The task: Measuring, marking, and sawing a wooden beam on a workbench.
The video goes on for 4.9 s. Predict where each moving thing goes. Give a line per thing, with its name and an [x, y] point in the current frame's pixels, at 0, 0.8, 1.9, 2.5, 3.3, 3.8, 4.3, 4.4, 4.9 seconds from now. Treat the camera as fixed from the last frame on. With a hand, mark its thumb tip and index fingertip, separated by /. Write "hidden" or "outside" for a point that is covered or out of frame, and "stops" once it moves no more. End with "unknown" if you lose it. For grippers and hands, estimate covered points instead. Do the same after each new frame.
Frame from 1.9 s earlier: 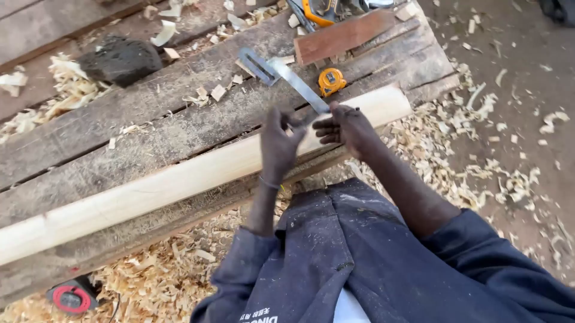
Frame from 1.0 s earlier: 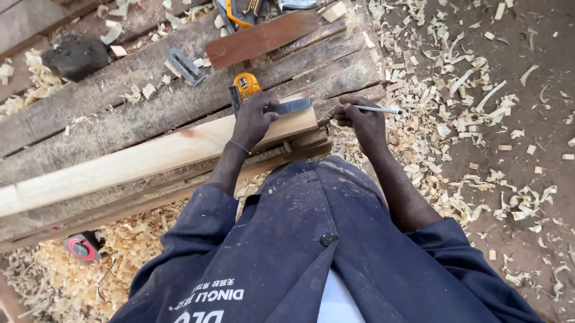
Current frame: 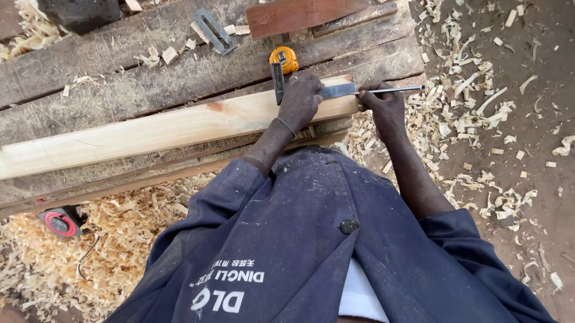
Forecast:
long pale wooden beam: [171, 130] [171, 130] [171, 130] [171, 130] [171, 130] [171, 130] [165, 130] [162, 129] [151, 138]
metal try square: [323, 92] [326, 91] [336, 94] [336, 95] [334, 95] [336, 93] [388, 102] [388, 99] [334, 61]
silver-blue pencil: [390, 91] [388, 95] [371, 126] [379, 117] [375, 94] [383, 123] [390, 149] [390, 151] [360, 91]
left hand: [322, 98]/[324, 90] [324, 98]/[323, 89] [331, 133]/[339, 98] [330, 132]/[337, 101] [328, 132]/[334, 102] [331, 132]/[336, 100] [326, 92]/[326, 69] [326, 85]/[322, 70] [342, 98]/[331, 68]
right hand: [361, 92]/[362, 88] [354, 100]/[356, 97] [345, 116]/[342, 120] [362, 115]/[357, 117] [356, 86]/[357, 91] [352, 120]/[350, 135] [386, 129]/[380, 133] [386, 130]/[378, 134] [347, 89]/[340, 99]

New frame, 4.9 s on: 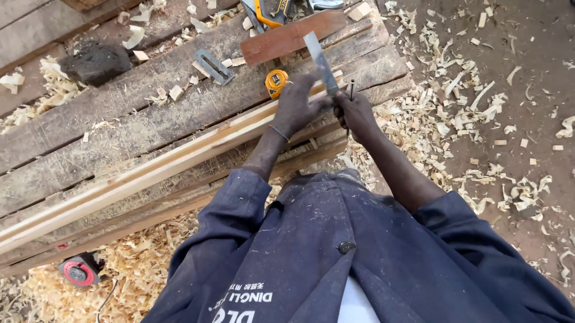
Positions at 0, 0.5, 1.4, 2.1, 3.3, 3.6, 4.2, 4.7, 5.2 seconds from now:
long pale wooden beam: [166, 161] [170, 160] [170, 160] [170, 160] [167, 165] [169, 163] [177, 156] [173, 146] [176, 147]
metal try square: [323, 70] [322, 73] [320, 69] [320, 69] [374, 90] [377, 93] [384, 87] [327, 80] [330, 83]
silver-blue pencil: [351, 93] [371, 113] [359, 73] [365, 99] [370, 140] [371, 142] [375, 139] [344, 132] [346, 136]
left hand: [336, 101]/[322, 77] [326, 112]/[329, 92] [326, 108]/[330, 87] [326, 108]/[332, 88] [333, 148]/[338, 104] [330, 112]/[337, 95] [312, 129]/[326, 97] [330, 127]/[327, 86] [326, 132]/[339, 105]
right hand: [339, 93]/[335, 103] [370, 93]/[355, 103] [352, 64]/[348, 69] [359, 92]/[356, 97] [377, 118]/[370, 118] [376, 121]/[371, 121] [383, 116]/[372, 117] [338, 110]/[333, 117] [340, 114]/[335, 121]

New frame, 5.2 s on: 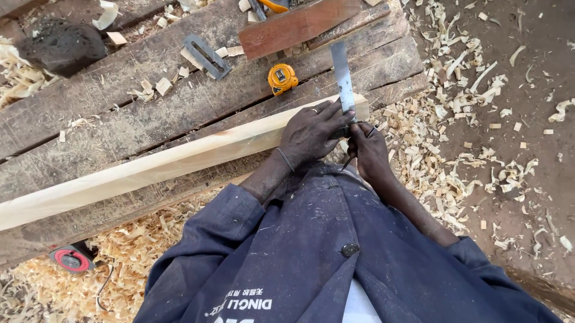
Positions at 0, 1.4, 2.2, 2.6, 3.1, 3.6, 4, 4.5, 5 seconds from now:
metal try square: [344, 88] [345, 90] [344, 89] [398, 97] [404, 118] [354, 113] [353, 112] [355, 111] [353, 106]
silver-blue pencil: [359, 148] [393, 109] hidden hidden [401, 168] [361, 162] [362, 162] [364, 161] [393, 132]
left hand: [337, 141]/[353, 114] [336, 137]/[351, 108] [335, 136]/[347, 114] [327, 125]/[330, 94] [321, 109]/[321, 101] [339, 157]/[354, 122] stops
right hand: [354, 124]/[347, 130] [398, 96]/[391, 100] [373, 130]/[363, 141] [398, 127]/[391, 122] [400, 149]/[393, 144] [356, 140]/[347, 141] [357, 140]/[348, 142] [358, 139]/[349, 143] [402, 111]/[376, 132]

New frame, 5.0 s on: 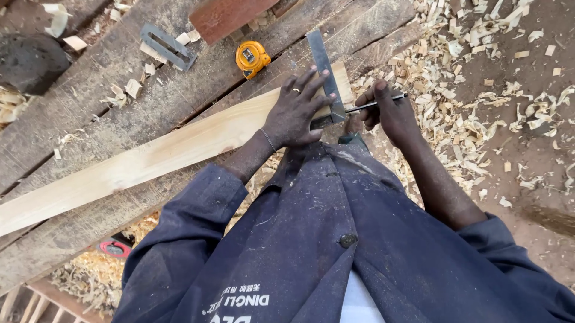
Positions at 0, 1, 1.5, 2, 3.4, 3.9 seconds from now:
long pale wooden beam: [162, 155] [162, 155] [162, 155] [162, 155] [118, 176] [138, 171]
metal try square: [327, 79] [328, 78] [326, 79] [325, 76] [176, 68] [166, 87]
silver-blue pencil: [376, 103] [358, 75] [356, 75] [357, 49] [320, 90] hidden
left hand: [319, 133]/[332, 99] [317, 124]/[333, 91] [317, 126]/[333, 92] [321, 128]/[332, 92] [200, 102]/[197, 102] [229, 171]/[245, 162]
right hand: [380, 78]/[358, 104] [346, 77]/[348, 84] [342, 77]/[345, 84] [337, 45]/[339, 56] [323, 123]/[302, 78] [301, 145]/[293, 117]

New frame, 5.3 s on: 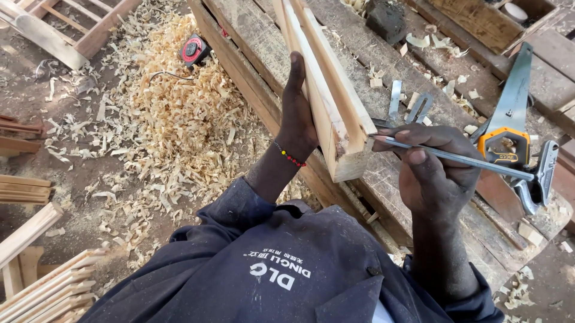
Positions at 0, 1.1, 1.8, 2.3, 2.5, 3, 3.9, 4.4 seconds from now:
long pale wooden beam: [314, 58] [322, 69] [335, 77] [319, 87] [303, 102] [294, 113] [297, 122] [301, 129]
silver-blue pencil: [451, 156] [437, 162] [408, 187] [437, 179] [414, 181] [400, 167] [401, 181] [392, 174]
left hand: [296, 58]/[323, 51] [301, 56]/[328, 48] [302, 58]/[328, 46] [266, 90]/[326, 88] [291, 104]/[312, 105] [281, 116]/[305, 111] [282, 116]/[306, 112] [283, 117]/[310, 114]
right hand: [412, 151]/[404, 139] [398, 162]/[396, 149] [375, 189]/[374, 181] [423, 184]/[411, 177] [393, 188]/[383, 183] [377, 174]/[363, 171] [373, 199]/[365, 197] [365, 182]/[356, 180]

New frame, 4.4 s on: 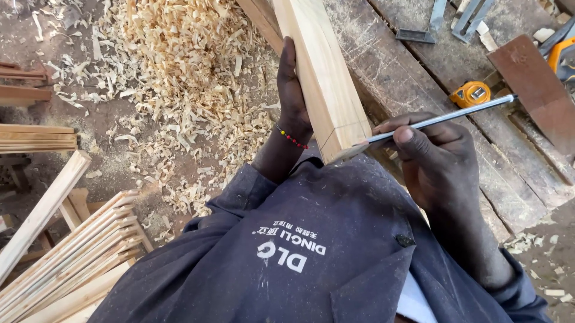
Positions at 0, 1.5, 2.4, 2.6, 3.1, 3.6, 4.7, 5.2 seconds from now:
long pale wooden beam: [314, 54] [332, 19] [344, 12] [345, 15] [338, 25] [334, 26] [382, 58] [399, 13]
silver-blue pencil: [435, 120] [497, 111] [506, 111] [481, 129] [507, 105] [502, 109] hidden hidden
left hand: [289, 43]/[325, 34] [299, 1]/outside outside outside [303, 9]/outside [302, 14]/[330, 3] [428, 155]/[415, 162] [438, 208]/[493, 207]
right hand: [397, 132]/[385, 127] [454, 113]/[438, 102] [454, 118]/[444, 112] [434, 132]/[426, 122] [458, 112]/[442, 103] [449, 123]/[439, 118] unknown

